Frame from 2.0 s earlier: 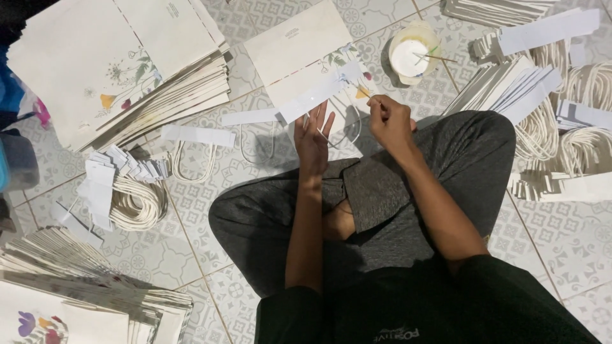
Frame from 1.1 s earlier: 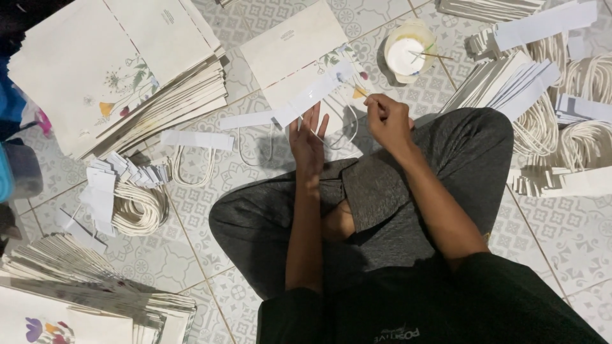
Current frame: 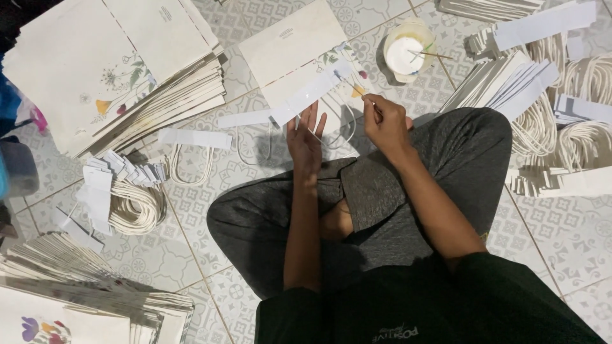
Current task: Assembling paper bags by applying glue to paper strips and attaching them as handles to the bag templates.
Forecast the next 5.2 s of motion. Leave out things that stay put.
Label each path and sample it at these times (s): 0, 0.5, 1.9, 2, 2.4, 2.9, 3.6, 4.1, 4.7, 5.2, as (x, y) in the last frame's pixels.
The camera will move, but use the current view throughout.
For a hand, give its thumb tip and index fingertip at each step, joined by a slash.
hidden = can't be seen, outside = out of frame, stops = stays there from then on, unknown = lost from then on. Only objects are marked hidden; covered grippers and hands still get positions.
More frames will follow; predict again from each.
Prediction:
white cord handle with paper strip: (312, 92) (313, 94) (315, 96) (314, 95) (311, 93) (318, 84) (366, 49) (380, 51) (329, 133) (334, 116)
thin blue-tipped glue brush: (355, 89) (348, 99) (359, 91) (361, 88) (417, 66) (409, 66) stops
left hand: (302, 117)/(303, 115) (305, 117)/(305, 117) (308, 121)/(307, 122) (307, 120)/(307, 120) (307, 123)/(299, 105) (309, 111)/(312, 106) (312, 140)/(304, 117) (309, 127)/(301, 119) (294, 105)/(292, 108) (300, 102)/(298, 103)
right hand: (369, 101)/(364, 99) (357, 108)/(353, 104) (373, 102)/(368, 99) (378, 99)/(372, 97) (420, 77)/(437, 66) (362, 94)/(348, 99) (367, 91)/(363, 89) (377, 93)/(375, 92) (357, 159)/(353, 159) (344, 145)/(345, 146)

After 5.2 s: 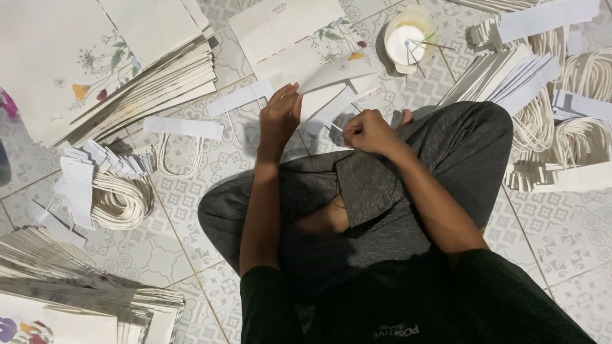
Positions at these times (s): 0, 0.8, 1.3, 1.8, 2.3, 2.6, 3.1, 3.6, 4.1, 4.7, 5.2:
white cord handle with paper strip: (335, 108) (331, 101) (334, 96) (334, 98) (331, 97) (331, 99) (330, 99) (333, 118) (337, 127) (342, 139) (342, 139)
left hand: (300, 93)/(298, 95) (304, 97)/(300, 100) (304, 100)/(301, 96) (311, 105)/(306, 102) (306, 102)/(302, 99) (306, 104)/(304, 98) (306, 105)/(305, 99) (309, 114)/(306, 107) (305, 125)/(308, 112) (306, 129)/(313, 109) (305, 132)/(305, 115)
right hand: (346, 139)/(347, 140) (340, 120)/(343, 111) (360, 109)/(360, 110) (362, 109)/(363, 112) (361, 112)/(362, 115) (361, 113)/(362, 116) (359, 113)/(361, 115) (359, 113)/(360, 112) (319, 132)/(310, 108) (327, 117)/(339, 88) (335, 112)/(350, 84)

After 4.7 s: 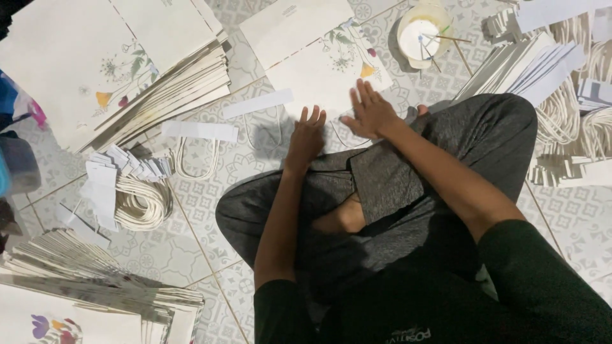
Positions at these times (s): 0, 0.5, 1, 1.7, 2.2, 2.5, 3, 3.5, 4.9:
white cord handle with paper strip: (258, 103) (258, 103) (258, 103) (304, 74) (327, 80) (332, 83) (333, 80) (329, 77) (326, 76)
thin blue-tipped glue brush: (430, 56) (430, 56) (430, 56) (425, 49) (431, 48) (425, 40) (434, 38) (432, 51) (339, 97)
left hand: (317, 131)/(324, 110) (316, 133)/(316, 116) (252, 117)/(234, 115) (276, 98)/(284, 95) (311, 104)/(324, 101) (318, 102)/(323, 97) (317, 99)/(321, 91) (315, 101)/(318, 91) (319, 97)/(316, 91)
right hand: (338, 119)/(351, 89) (346, 114)/(362, 85) (346, 107)/(356, 86) (417, 62)/(428, 62) (435, 65)/(431, 65) (431, 56)/(430, 56) (441, 56)/(439, 54) (444, 62)/(440, 61) (359, 103)/(357, 103)

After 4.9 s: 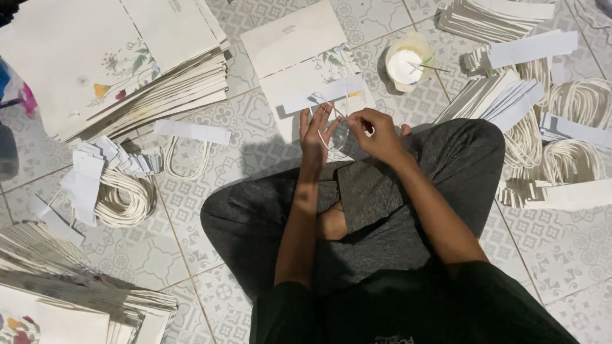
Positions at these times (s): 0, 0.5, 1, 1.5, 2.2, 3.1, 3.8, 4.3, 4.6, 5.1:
thin blue-tipped glue brush: (337, 111) (330, 115) (326, 116) (329, 117) (347, 110) (343, 111) stops

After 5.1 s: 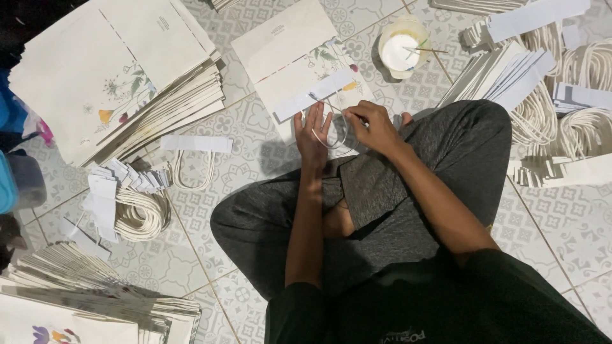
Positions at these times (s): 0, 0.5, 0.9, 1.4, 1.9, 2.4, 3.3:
thin blue-tipped glue brush: (335, 107) (335, 106) (347, 97) (339, 101) (342, 99) (327, 109) (334, 106)
right hand: (350, 114)/(349, 119) (350, 112)/(348, 116) (360, 105)/(357, 107) (353, 107)/(349, 109) (355, 106)/(351, 109) (342, 114)/(340, 118) (348, 112)/(344, 113)

